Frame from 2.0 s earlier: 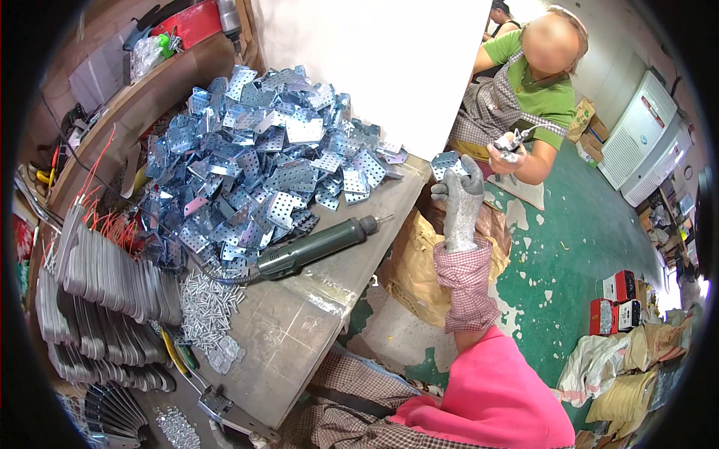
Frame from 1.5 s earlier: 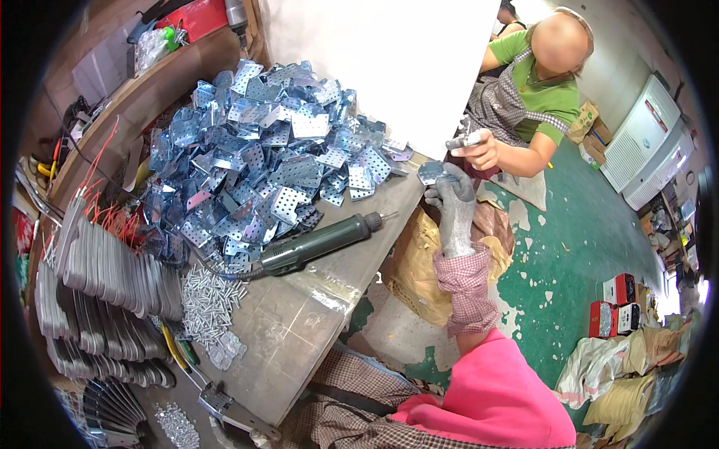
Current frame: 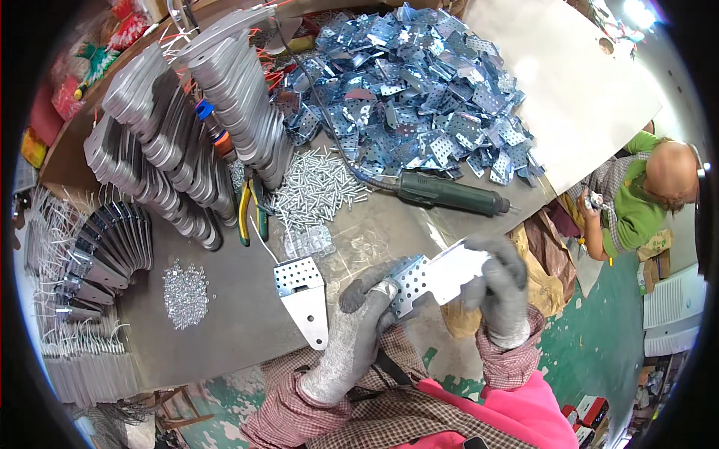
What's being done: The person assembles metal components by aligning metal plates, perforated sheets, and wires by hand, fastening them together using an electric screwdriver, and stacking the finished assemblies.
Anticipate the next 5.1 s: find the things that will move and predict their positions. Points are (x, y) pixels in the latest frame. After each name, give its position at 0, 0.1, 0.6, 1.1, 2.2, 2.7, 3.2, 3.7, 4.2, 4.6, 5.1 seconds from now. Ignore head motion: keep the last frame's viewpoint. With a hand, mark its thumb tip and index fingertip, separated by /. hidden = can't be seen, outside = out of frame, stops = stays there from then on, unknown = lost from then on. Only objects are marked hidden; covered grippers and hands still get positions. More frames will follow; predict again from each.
blue perforated metal sheet: (455, 271) (438, 277) (438, 285) (446, 289) (451, 258) (436, 264) (425, 262) (421, 255) (422, 258) (426, 260) (433, 270)
blue perforated metal sheet: (409, 284) (409, 286) (428, 290) (434, 298) hidden (400, 265) (403, 271) (405, 269) hidden hidden hidden
left hand: (391, 283)/(399, 264) (394, 286)/(398, 264) (420, 310)/(427, 276) (424, 310)/(433, 287) (402, 258)/(406, 237) (404, 292)/(398, 266) (411, 287)/(401, 253) (413, 286)/(401, 231) (417, 280)/(400, 225) (423, 279)/(415, 240) (426, 299)/(423, 249)
right hand: (492, 261)/(473, 242) (472, 268)/(457, 244) (447, 280)/(433, 266) (446, 281)/(439, 263) (466, 242)/(462, 229) (440, 282)/(432, 252) (425, 288)/(416, 260) (424, 286)/(418, 265) (436, 320)/(434, 313) (445, 303)/(445, 293) (446, 282)/(451, 273)

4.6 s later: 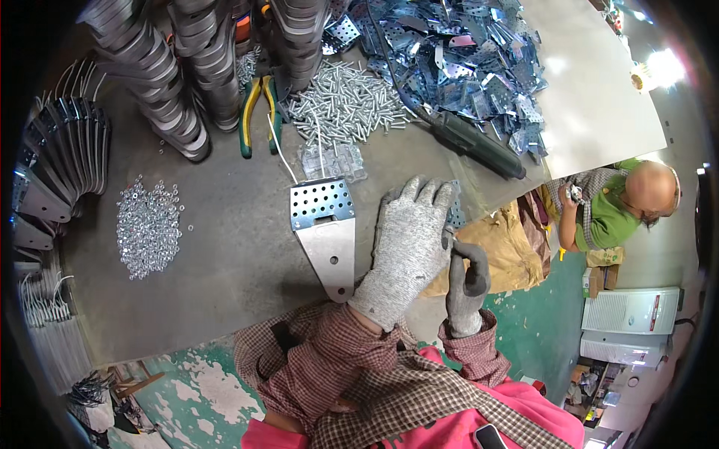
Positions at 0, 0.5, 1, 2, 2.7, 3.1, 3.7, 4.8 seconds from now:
tapered metal plate with white wires: (327, 239) (327, 239) (327, 239) (327, 239) (327, 239) (334, 236) (312, 246) (274, 258)
blue perforated metal sheet: (454, 204) (452, 217) (479, 200) (532, 163) hidden hidden hidden hidden
left hand: (446, 224)/(446, 181) (445, 246)/(456, 191) (494, 242)/(519, 188) (511, 148)/(519, 129) (270, 231)/(251, 199) (319, 253)/(322, 195) (296, 271)/(283, 232) (249, 267)/(241, 261)
right hand: (456, 253)/(458, 243) (459, 231)/(461, 224) (495, 226)/(489, 210) (589, 213)/(592, 205) (387, 253)/(385, 215) (351, 251)/(370, 193) (314, 271)/(301, 225) (299, 225)/(287, 200)

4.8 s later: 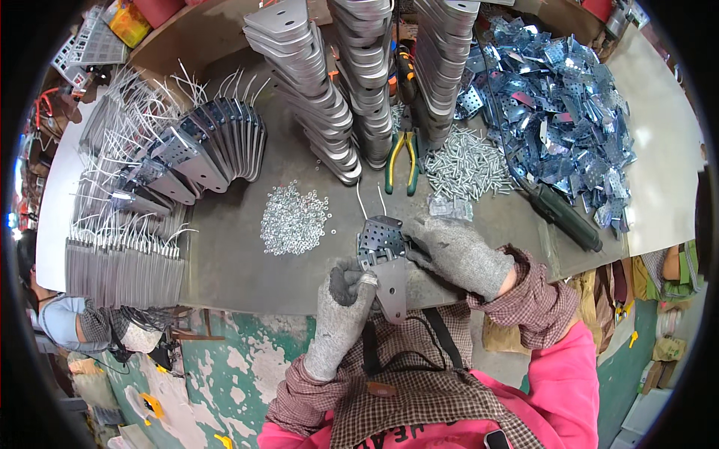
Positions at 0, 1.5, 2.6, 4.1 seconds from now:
tapered metal plate with white wires: (389, 273) (390, 278) (391, 277) (400, 282)
blue perforated metal sheet: (380, 239) (385, 249) (387, 244) (391, 253)
left hand: (368, 274)/(361, 268) (377, 279)/(371, 266) (383, 283)/(377, 269) (402, 297)/(392, 266)
right hand: (413, 254)/(408, 234) (398, 243)/(395, 229) (389, 272)/(388, 259) (406, 308)/(409, 246)

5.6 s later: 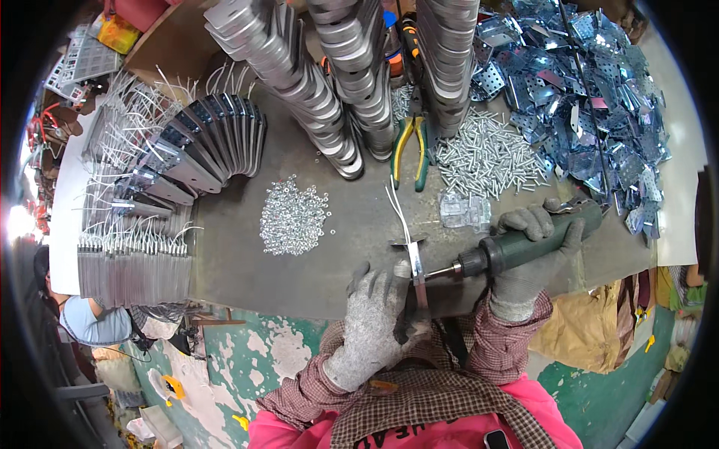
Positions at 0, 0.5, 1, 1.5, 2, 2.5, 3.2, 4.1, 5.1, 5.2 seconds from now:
dark green electric screwdriver: (530, 241) (530, 238) (529, 241) (527, 240) (524, 239) (519, 234) (532, 226) (528, 224) (520, 223) (525, 221)
tapered metal plate with white wires: (419, 283) (422, 286) (424, 288) (424, 292) (419, 293) (411, 292) (417, 264) (409, 258) (406, 255) (413, 254)
blue perforated metal sheet: (412, 260) (414, 260) (416, 263) (415, 266) (409, 267) (396, 269) (423, 282) (414, 280) (415, 277) (425, 278)
left hand: (417, 316)/(402, 258) (342, 241)/(336, 225) (416, 298)/(402, 285) (401, 300)/(400, 282) (416, 304)/(413, 279) (399, 309)/(391, 280) (400, 311)/(414, 295) (385, 269)/(365, 224) (404, 290)/(404, 265) (409, 293)/(411, 265)
right hand: (578, 222)/(557, 204) (577, 219)/(554, 197) (578, 219)/(557, 203) (572, 212)/(552, 209) (569, 211)/(548, 205) (556, 209)/(535, 197) (585, 212)/(567, 187) (564, 205)/(546, 188) (557, 196)/(541, 191) (558, 198)/(543, 194)

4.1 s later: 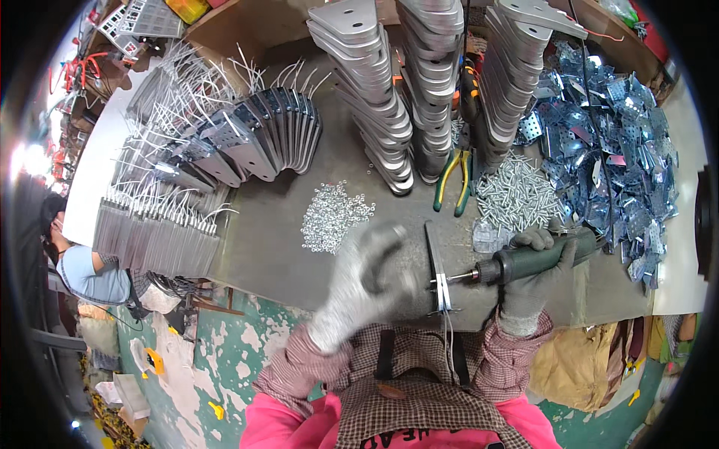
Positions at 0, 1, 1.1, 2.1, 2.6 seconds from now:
dark green electric screwdriver: (539, 257) (532, 255) (537, 254) (607, 244) (597, 251)
tapered metal plate with white wires: (437, 272) (433, 270) (438, 269) (419, 298) (232, 242)
blue perforated metal sheet: (439, 292) (438, 290) (446, 293) (438, 297) (232, 223)
left hand: (414, 279)/(403, 236) (424, 302)/(430, 278) (428, 305)/(435, 280) (415, 320)/(432, 294) (248, 253)/(227, 236)
right hand: (573, 243)/(560, 226) (569, 234)/(555, 228) (568, 236)/(556, 231) (571, 285)/(573, 263) (634, 240)/(647, 218)

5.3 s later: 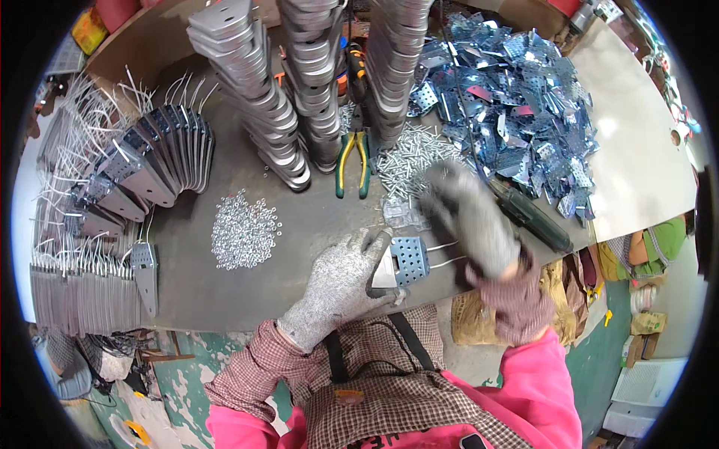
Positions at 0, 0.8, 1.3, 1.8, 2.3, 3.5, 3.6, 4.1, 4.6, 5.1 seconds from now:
dark green electric screwdriver: (532, 218) (532, 218) (532, 218) (532, 218) (532, 218) (532, 218) (532, 218) (592, 208) (472, 224) (474, 225)
tapered metal plate with white wires: (383, 267) (387, 260) (464, 258) (465, 258) (385, 288) (374, 280) (359, 275) (375, 271) (373, 276) (379, 272)
blue perforated metal sheet: (409, 259) (414, 244) (464, 227) (467, 233) (375, 252) (365, 239) (349, 245) (370, 244) (367, 252) (374, 249)
blue perforated metal sheet: hidden hidden hidden (410, 216) (365, 266) (358, 242) (342, 248) (365, 247) (362, 255) (369, 251)
left hand: (400, 294)/(387, 229) (398, 284)/(401, 218) (444, 141)/(455, 120) (406, 226)/(407, 176) (354, 265)/(342, 241) (368, 302)/(355, 255) (368, 310)/(341, 258) (381, 320)/(356, 255) (381, 328)/(354, 263) (372, 305)/(349, 251)
right hand: (428, 208)/(422, 189) (418, 286)/(402, 269) (451, 266)/(466, 237) (455, 266)/(473, 232) (399, 299)/(373, 249) (375, 296)/(372, 260) (423, 276)/(425, 243) (577, 213)/(575, 194) (514, 205)/(496, 192) (513, 205)/(496, 188)

